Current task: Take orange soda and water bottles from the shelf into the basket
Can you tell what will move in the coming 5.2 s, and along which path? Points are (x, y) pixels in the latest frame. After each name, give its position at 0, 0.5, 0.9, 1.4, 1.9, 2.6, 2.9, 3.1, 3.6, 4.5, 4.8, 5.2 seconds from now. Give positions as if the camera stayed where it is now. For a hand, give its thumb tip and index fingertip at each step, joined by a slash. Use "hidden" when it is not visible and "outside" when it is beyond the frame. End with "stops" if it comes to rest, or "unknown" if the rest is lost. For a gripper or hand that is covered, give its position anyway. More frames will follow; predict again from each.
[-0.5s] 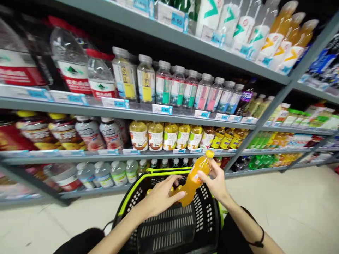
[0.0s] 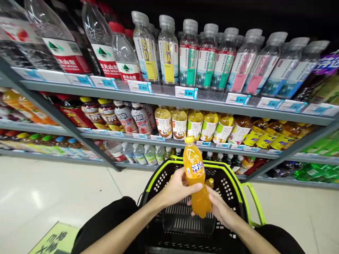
orange soda bottle with yellow cap: (197, 177) (195, 181) (183, 189) (185, 189) (186, 191) (187, 193) (186, 194) (186, 194) (186, 195) (182, 195) (182, 195) (186, 195)
left hand: (202, 187)/(198, 173) (201, 175)/(198, 167) (188, 177)/(188, 164) (188, 183)/(187, 167) (190, 190)/(189, 173) (191, 194)/(190, 176) (191, 195)/(191, 176) (191, 195)/(191, 176) (191, 196)/(191, 177) stops
right hand: (209, 193)/(195, 185) (197, 208)/(198, 193) (189, 214)/(184, 202) (189, 217)/(193, 203) (188, 221)/(194, 205) (187, 223)/(192, 202) stops

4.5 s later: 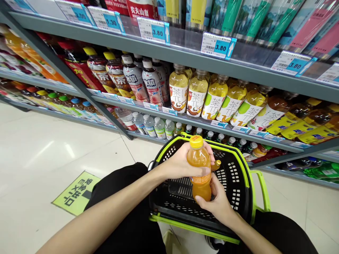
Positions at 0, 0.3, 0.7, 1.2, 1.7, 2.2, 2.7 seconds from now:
orange soda bottle with yellow cap: (200, 171) (200, 172) (200, 171) (199, 169) (203, 165) (212, 165) (212, 165)
left hand: (212, 175)/(210, 157) (212, 175)/(211, 157) (211, 177)/(211, 157) (210, 162)/(210, 150) (197, 144)/(205, 135) (202, 146)/(204, 138) (202, 147)/(203, 140)

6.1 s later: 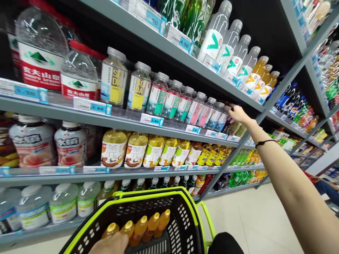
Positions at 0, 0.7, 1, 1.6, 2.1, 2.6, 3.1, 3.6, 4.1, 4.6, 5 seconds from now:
clear water bottle with blue and white label: (222, 119) (229, 121) (209, 143) (159, 199) (165, 197) (148, 218) (147, 223) (162, 213) (167, 218) stops
right hand: (227, 110)/(226, 107) (234, 114)/(237, 108) unknown

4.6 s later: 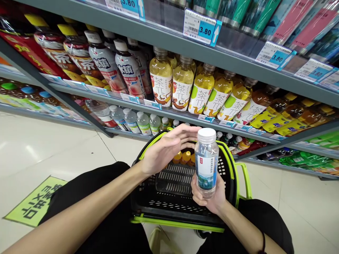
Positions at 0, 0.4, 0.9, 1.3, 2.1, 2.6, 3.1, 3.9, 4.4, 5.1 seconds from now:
clear water bottle with blue and white label: (207, 162) (206, 162) (195, 159) (196, 162) (196, 163) (190, 153) (195, 155) (191, 157) (193, 150) (198, 153)
left hand: (182, 139)/(202, 132) (182, 138)/(201, 131) (184, 127)/(194, 127) (189, 130)/(178, 135) (188, 130)/(176, 137) (174, 118)/(181, 125) (176, 120)/(178, 129) (175, 120)/(181, 127) (156, 112)/(183, 118) (161, 116)/(185, 123)
right hand: (211, 169)/(194, 184) (212, 168)/(194, 184) (208, 178)/(192, 184) (209, 167)/(192, 191) (208, 167)/(194, 194) (208, 170)/(195, 176) (213, 166)/(192, 179) (208, 170)/(193, 185) (213, 165)/(199, 168) (207, 168)/(196, 179)

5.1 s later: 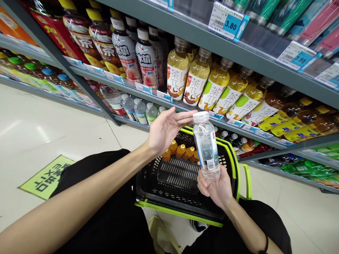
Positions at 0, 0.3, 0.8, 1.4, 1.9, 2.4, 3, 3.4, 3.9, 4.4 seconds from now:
left hand: (180, 105)/(201, 115) (179, 104)/(200, 115) (179, 105)/(200, 115) (178, 109)/(199, 115) stops

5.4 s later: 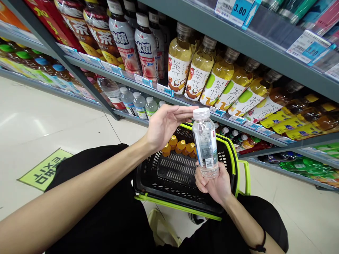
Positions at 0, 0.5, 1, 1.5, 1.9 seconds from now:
clear water bottle with blue and white label: (206, 144) (204, 139) (195, 146) (196, 144) (210, 144)
left hand: (179, 104)/(201, 110) (175, 102)/(198, 106) (169, 101)/(195, 104) (174, 100)/(199, 106) (207, 127)/(209, 114)
right hand: (212, 160)/(201, 169) (219, 156)/(204, 163) (202, 171)/(218, 153) (205, 168)/(219, 155) (224, 157)/(207, 168)

